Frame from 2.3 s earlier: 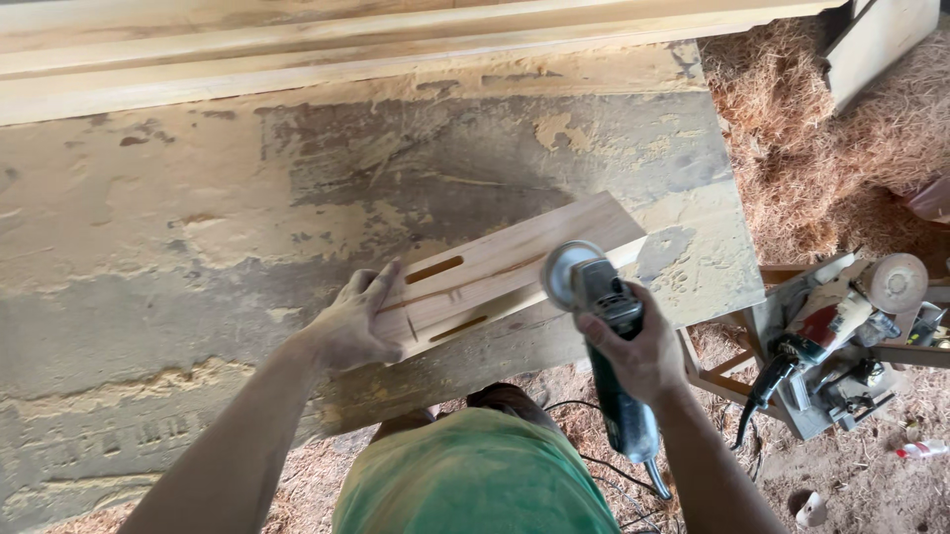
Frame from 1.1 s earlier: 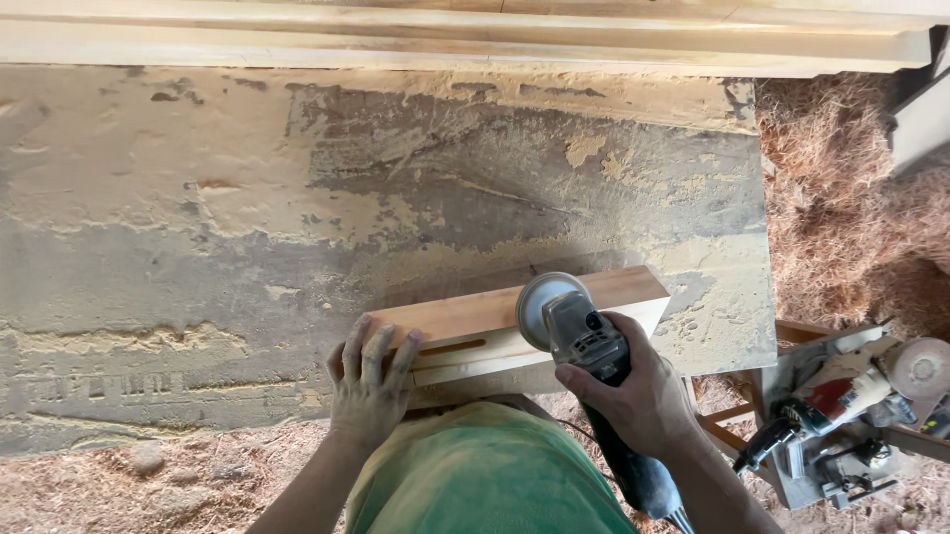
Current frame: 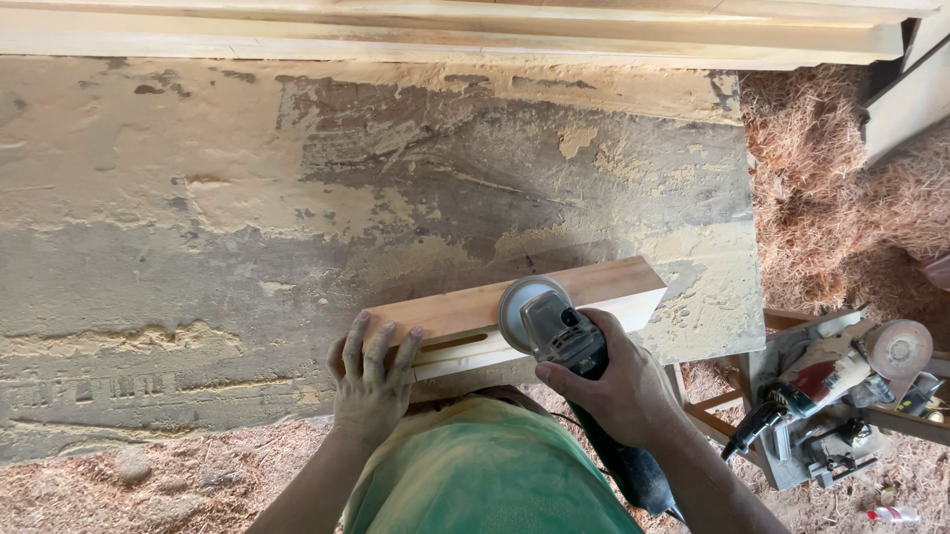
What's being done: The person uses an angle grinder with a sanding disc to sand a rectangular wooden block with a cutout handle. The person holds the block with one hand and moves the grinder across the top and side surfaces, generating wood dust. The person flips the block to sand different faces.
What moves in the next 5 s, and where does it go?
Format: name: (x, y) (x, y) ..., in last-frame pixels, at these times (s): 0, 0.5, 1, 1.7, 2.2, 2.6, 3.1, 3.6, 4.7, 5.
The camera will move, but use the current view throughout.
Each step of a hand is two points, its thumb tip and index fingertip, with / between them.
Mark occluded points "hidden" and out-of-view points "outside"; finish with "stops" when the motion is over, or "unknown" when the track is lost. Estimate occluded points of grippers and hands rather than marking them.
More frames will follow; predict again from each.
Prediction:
dark teal angle grinder with sanding disc: (585, 386) (666, 381) (737, 365) (613, 358) (579, 312) (555, 304) (591, 305) (709, 302) (639, 364) (609, 349)
wooden block with cutout slot: (502, 319) (510, 315) (506, 303) (504, 247) (495, 235) (490, 243) (477, 245) (473, 250) (404, 286) (393, 284)
left hand: (408, 367)/(419, 335) (403, 375)/(419, 336) (391, 365)/(403, 297) (387, 254)/(397, 247) (368, 217)/(378, 244) (364, 228)/(377, 255) (352, 232)/(363, 259) (343, 245)/(355, 257) (488, 309)/(480, 243) (481, 309)/(466, 252)
right hand: (541, 370)/(582, 318) (624, 349)/(659, 326) (725, 326)/(757, 314) (586, 359)/(626, 300) (542, 301)/(582, 251) (518, 296)/(562, 247) (562, 288)/(594, 254) (736, 253)/(725, 255) (670, 306)/(615, 320) (628, 287)/(578, 308)

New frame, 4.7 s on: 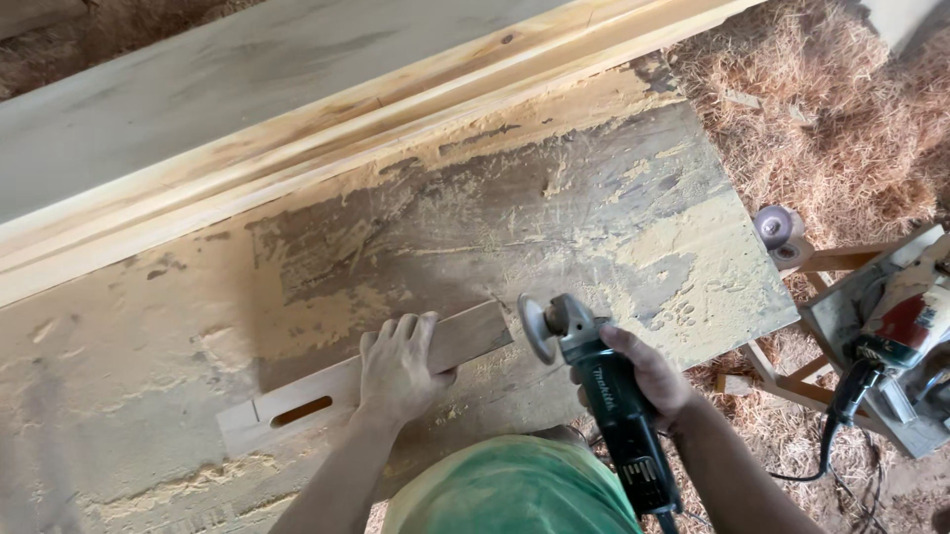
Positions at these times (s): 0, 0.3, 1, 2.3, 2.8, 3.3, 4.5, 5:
dark teal angle grinder with sanding disc: (606, 393) (570, 386) (583, 432) (602, 461) (644, 511) (618, 424) (633, 504) (592, 418)
wooden block with cutout slot: (368, 377) (356, 379) (361, 378) (390, 425) (402, 419) (373, 390) (379, 387) (391, 408)
left hand: (454, 373)/(431, 316) (448, 375)/(421, 327) (450, 373)/(420, 325) (467, 440)/(439, 358) (459, 442)/(449, 350) (449, 400)/(434, 332) (445, 398)/(437, 343) (451, 425)/(427, 336)
right hand: (612, 328)/(579, 351) (566, 321)/(537, 350) (590, 377)/(556, 391) (597, 393)/(573, 420) (651, 453)/(619, 482) (631, 363)/(588, 385) (650, 447)/(608, 467) (592, 354)/(563, 378)

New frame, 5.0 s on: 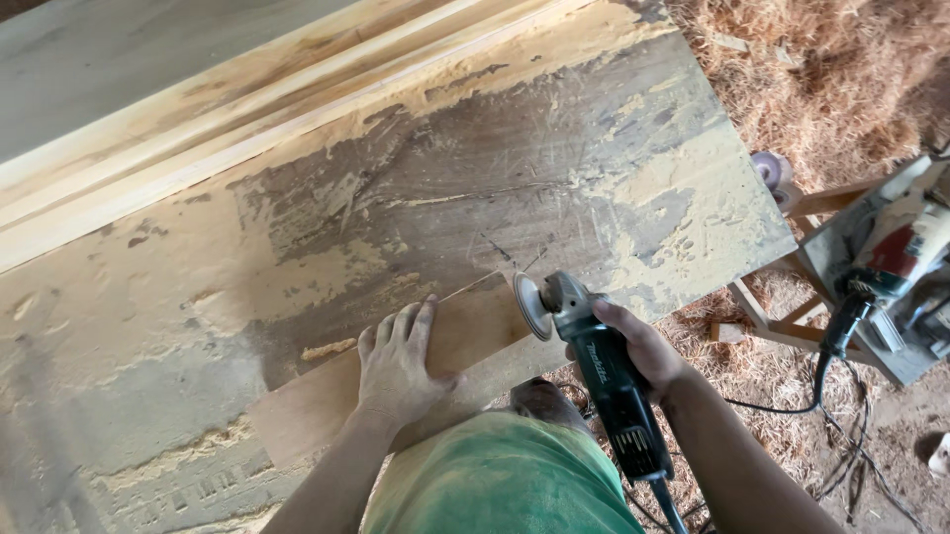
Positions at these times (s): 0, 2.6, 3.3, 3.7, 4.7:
dark teal angle grinder with sanding disc: (603, 368) hidden (585, 360) (707, 388) (581, 324)
wooden block with cutout slot: (393, 371) outside hidden hidden hidden
wooden block with cutout slot and pencil marks: hidden (2, 518) (206, 410) (461, 343) (480, 303)
left hand: (457, 383)/(427, 294) (69, 526)/outside (205, 470)/(180, 399) (448, 371)/(457, 312) (398, 385)/(358, 343)
right hand: (601, 302)/(571, 330) (425, 210)/(436, 216) (592, 330)/(579, 322) (731, 358)/(716, 351) (532, 302)/(574, 248)

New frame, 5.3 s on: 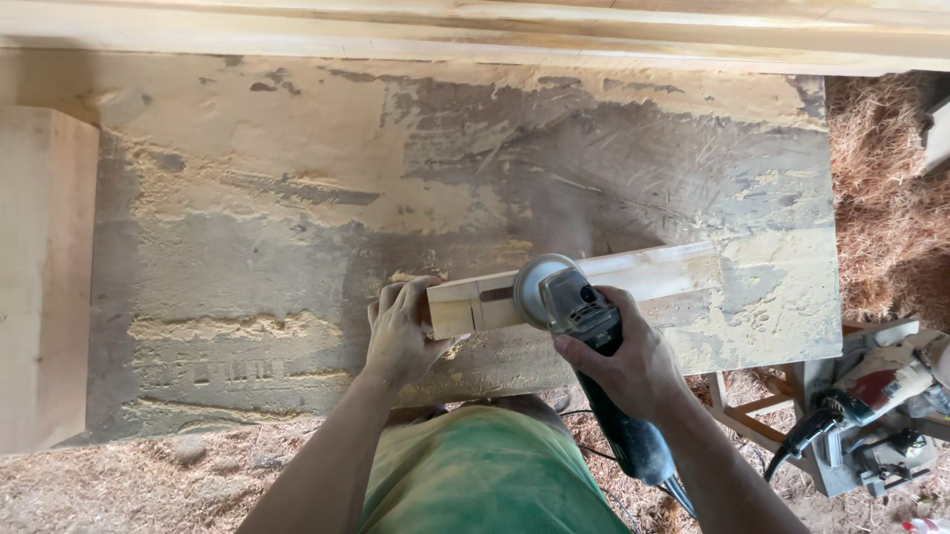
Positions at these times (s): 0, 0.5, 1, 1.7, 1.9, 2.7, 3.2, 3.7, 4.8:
dark teal angle grinder with sanding disc: (597, 363) (535, 369) (495, 370) (570, 362) (595, 360) (685, 348) (672, 350) (735, 344) (745, 338)
wooden block with cutout slot and pencil marks: (572, 289) (570, 291) (572, 291) (574, 293) (577, 294) (567, 295) (558, 294) (541, 302) (532, 301)
right hand: (562, 345)/(596, 297) (497, 361)/(535, 300) (457, 379)/(496, 309) (531, 353)/(568, 300) (560, 349)/(595, 298) (661, 326)/(687, 294) (646, 332)/(665, 297) (707, 320)/(729, 289) (722, 305)/(743, 286)

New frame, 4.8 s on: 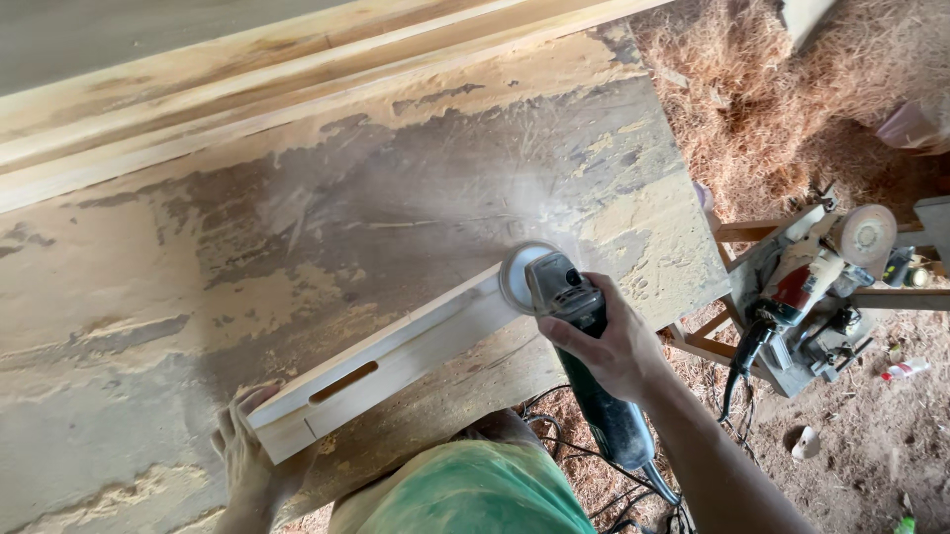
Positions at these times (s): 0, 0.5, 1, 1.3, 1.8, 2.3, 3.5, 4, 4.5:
dark teal angle grinder with sanding disc: (583, 349) (537, 371) (502, 393) (475, 411) (417, 450) (342, 486) (546, 376) (593, 338) (478, 406)
wooden block with cutout slot and pencil marks: (401, 356) (413, 346) (419, 342) (431, 338) (441, 334) (426, 340) stops
left hand: (317, 434)/(273, 385) (320, 428)/(275, 383) (322, 430)/(280, 380) (328, 434)/(284, 380) (331, 425)/(293, 382) (334, 428)/(281, 387) (326, 424)/(284, 379) stops
right hand: (541, 330)/(578, 284) (494, 361)/(533, 304) (456, 389)/(498, 327) (426, 409)/(472, 338) (363, 450)/(415, 372) (284, 500)/(344, 403) (507, 362)/(545, 306) (565, 303)/(595, 274) (433, 413)/(472, 343)

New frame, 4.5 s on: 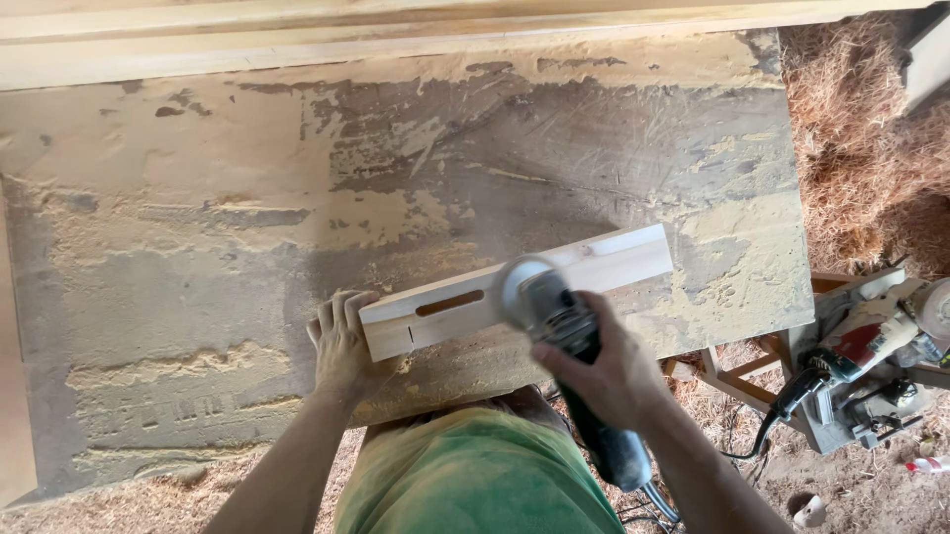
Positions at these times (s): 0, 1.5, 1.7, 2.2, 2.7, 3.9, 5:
dark teal angle grinder with sanding disc: (576, 363) (622, 401) (664, 398) (789, 359) (695, 324) (513, 312) (451, 334)
wooden block with cutout slot and pencil marks: (515, 292) (527, 317) (526, 314) (523, 300) (509, 250) (496, 266) (504, 267)
left hand: (403, 352)/(373, 295) (410, 362)/(394, 330) (416, 367)/(393, 329) (417, 361)/(394, 306) (417, 318)/(342, 277) (402, 373)/(350, 280) (409, 371)/(358, 284)
right hand: (539, 357)/(574, 306) (576, 385)/(621, 332) (621, 372)/(661, 331) (776, 307)/(827, 299) (692, 300)/(707, 254) (470, 307)/(515, 257) (408, 355)/(453, 283)

